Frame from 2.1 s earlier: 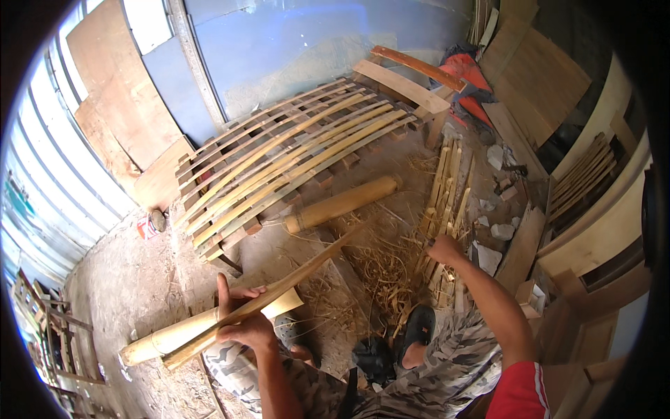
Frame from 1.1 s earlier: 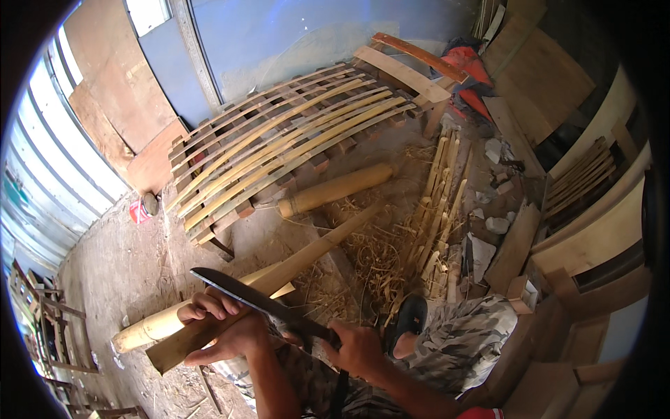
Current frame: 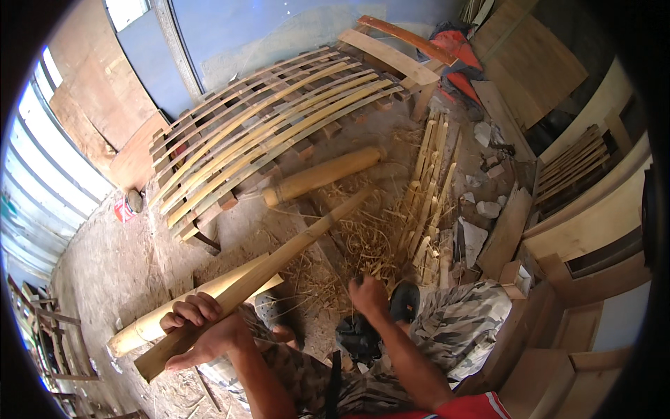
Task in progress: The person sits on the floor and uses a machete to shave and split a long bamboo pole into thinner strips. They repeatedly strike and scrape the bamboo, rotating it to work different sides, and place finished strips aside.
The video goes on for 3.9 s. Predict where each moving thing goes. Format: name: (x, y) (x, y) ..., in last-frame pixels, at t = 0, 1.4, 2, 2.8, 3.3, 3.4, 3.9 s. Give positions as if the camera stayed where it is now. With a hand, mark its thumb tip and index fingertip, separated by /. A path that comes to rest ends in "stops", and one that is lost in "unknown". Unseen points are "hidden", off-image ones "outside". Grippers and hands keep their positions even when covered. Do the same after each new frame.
long split bamboo strip: (264, 271) (270, 258) (273, 259) (266, 259) (261, 262) (260, 261) (253, 270)
machete with dark blade: (333, 251) (297, 245) (333, 243) (305, 254) (364, 240) (372, 241) (307, 248)
left hand: (165, 377)/(179, 322) (163, 352)/(181, 305) (161, 355)/(180, 310) (160, 354)/(180, 310) (162, 360)/(177, 311) (160, 359)/(174, 307) (162, 348)/(167, 290)
right hand: (346, 290)/(354, 290) (324, 281)/(331, 277) (340, 273)/(348, 274) (336, 275)/(344, 273) (378, 266)/(383, 277) (378, 271)/(384, 279) (327, 296)/(336, 294)

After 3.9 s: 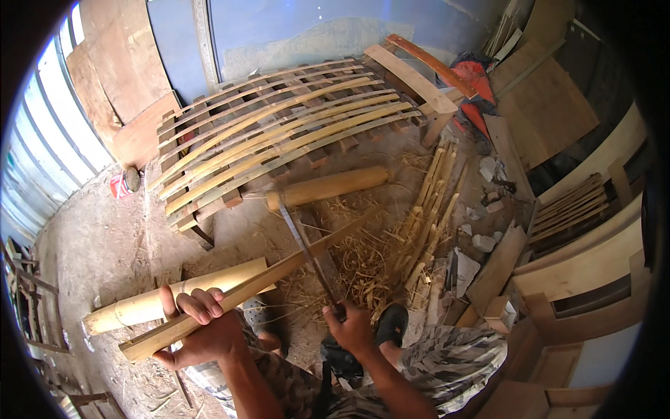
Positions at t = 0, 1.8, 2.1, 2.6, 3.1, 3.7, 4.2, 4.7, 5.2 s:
long split bamboo strip: (264, 279) (285, 274) (283, 276) (285, 269) (286, 272) (294, 273) (291, 270) (291, 270) (287, 267)
machete with dark blade: (311, 259) (301, 254) (294, 255) (299, 251) (319, 251) (322, 254) (325, 251) (352, 244) (305, 255)
left hand: (153, 349)/(166, 287) (147, 350)/(187, 324) (148, 354)/(190, 328) (150, 349)/(188, 314) (146, 346)/(187, 318) (143, 353)/(183, 333) (153, 341)/(192, 321) (147, 340)/(187, 317) (150, 345)/(186, 309)
right hand: (326, 311)/(334, 309) (323, 299)/(331, 297) (323, 300)/(330, 295) (324, 302)/(331, 293) (336, 299)/(345, 298) (334, 310)/(342, 313) (345, 295)/(353, 296) (362, 288)/(372, 289) (326, 297)/(335, 298)

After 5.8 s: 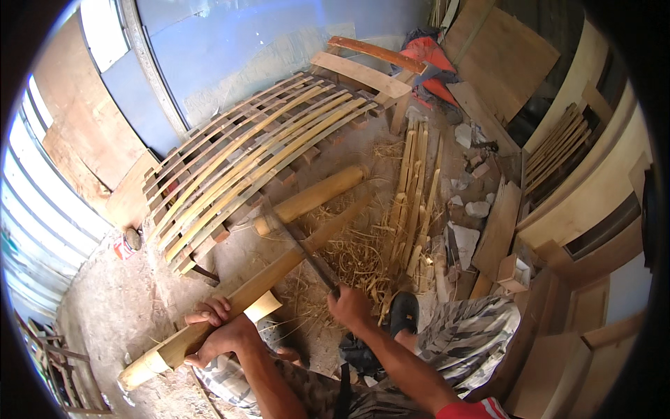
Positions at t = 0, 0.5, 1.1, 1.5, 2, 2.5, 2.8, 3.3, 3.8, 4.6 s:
long split bamboo strip: (272, 273) (271, 276) (261, 282) (261, 285) (262, 279) (266, 275) (262, 280) (264, 280) (266, 280) (269, 276)
machete with dark blade: (304, 249) (319, 262) (286, 270) (280, 291) (283, 276) (301, 251) (304, 251) (314, 239) (311, 247) (287, 281)
left hand: (183, 365)/(208, 322) (183, 370)/(207, 326) (177, 371)/(204, 331) (171, 370)/(198, 332) (171, 366)/(199, 332) (170, 363)/(196, 326) (170, 367)/(198, 331) (170, 366)/(202, 335) (170, 364)/(204, 335) (166, 366)/(196, 335)

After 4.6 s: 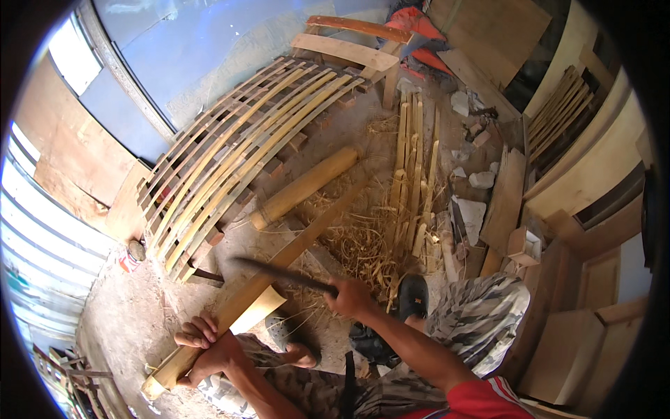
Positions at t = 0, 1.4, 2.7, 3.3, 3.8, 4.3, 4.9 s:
long split bamboo strip: (264, 278) (264, 266) (251, 289) (244, 295) (247, 294) (248, 292) (268, 274)
machete with dark blade: (288, 275) (299, 258) (319, 251) (306, 278) (340, 245) (323, 252) (338, 236)
left hand: (172, 379)/(196, 346) (191, 374)/(201, 329) (194, 380)/(202, 334) (196, 380)/(203, 332) (193, 380)/(202, 333) (189, 385)/(195, 339) (182, 378)/(188, 341)
right hand: (325, 291)/(335, 289) (331, 283)/(339, 280) (342, 278)/(352, 277) (338, 300)/(346, 293) (356, 275)/(366, 276) (348, 271)/(356, 271) (354, 260)/(363, 261)

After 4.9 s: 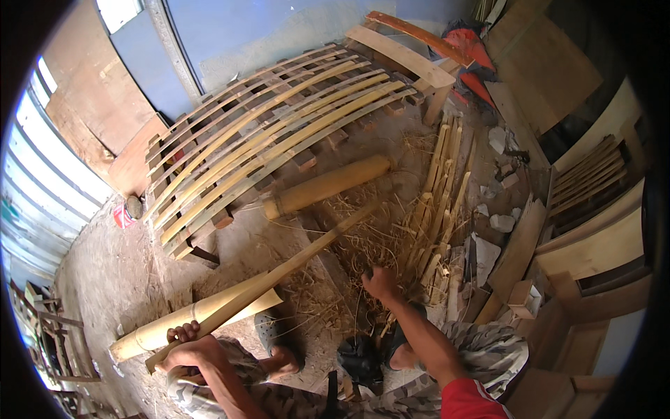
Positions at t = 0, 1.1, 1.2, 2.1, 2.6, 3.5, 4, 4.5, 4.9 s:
long split bamboo strip: (274, 277) (280, 270) (271, 275) (232, 305) (218, 309) (239, 306) (246, 313) (262, 311) (261, 302)
machete with dark blade: (352, 246) (394, 230) (400, 232) (290, 265) (242, 302) (284, 272) (263, 295) (239, 312) (276, 294)
left hand: (160, 368)/(173, 332) (164, 353)/(178, 320) (159, 361)/(173, 327) (159, 351)/(178, 324) (175, 327)/(181, 322) (182, 337)/(188, 328) (193, 345)/(189, 333) (184, 354)/(184, 340) (172, 350)/(177, 335)
right hand: (362, 275)/(370, 277) (409, 252)/(412, 256) (409, 256)/(413, 260) (312, 324)/(326, 319) (288, 355)/(304, 347) (317, 327)/(328, 320) (310, 343)/(320, 336) (306, 350)/(315, 340) (326, 331)/(334, 318)

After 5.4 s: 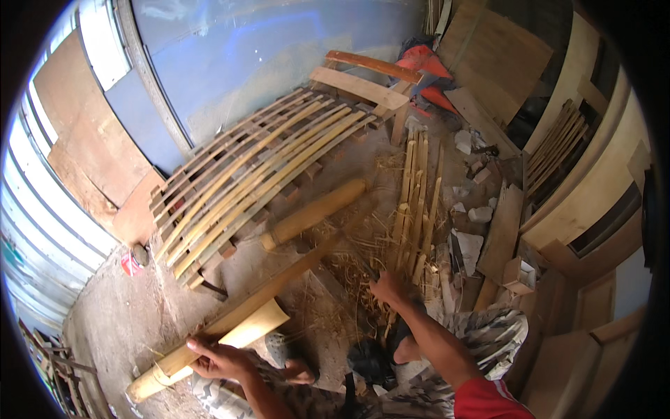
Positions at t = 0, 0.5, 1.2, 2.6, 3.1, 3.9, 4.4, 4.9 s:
long split bamboo strip: (267, 291) (257, 300) (265, 305) (279, 306) (275, 303) (274, 312) stops
machete with dark blade: (358, 256) (315, 276) (291, 294) (357, 274) (299, 303) (286, 327) (330, 288) (303, 302)
left hand: (189, 339)/(195, 336) (184, 356)/(192, 340) (195, 362)/(198, 341) (183, 362)/(192, 348) (178, 365)/(183, 348) (197, 366)/(196, 354) (193, 366)/(194, 353) (206, 363)/(200, 346)
right hand: (367, 282)/(372, 286) (344, 308)/(353, 304) (335, 321)/(343, 314) (373, 313)/(380, 310) (345, 329)/(354, 325) (339, 343)/(345, 334) (356, 323)/(364, 317) (346, 334)/(356, 326)

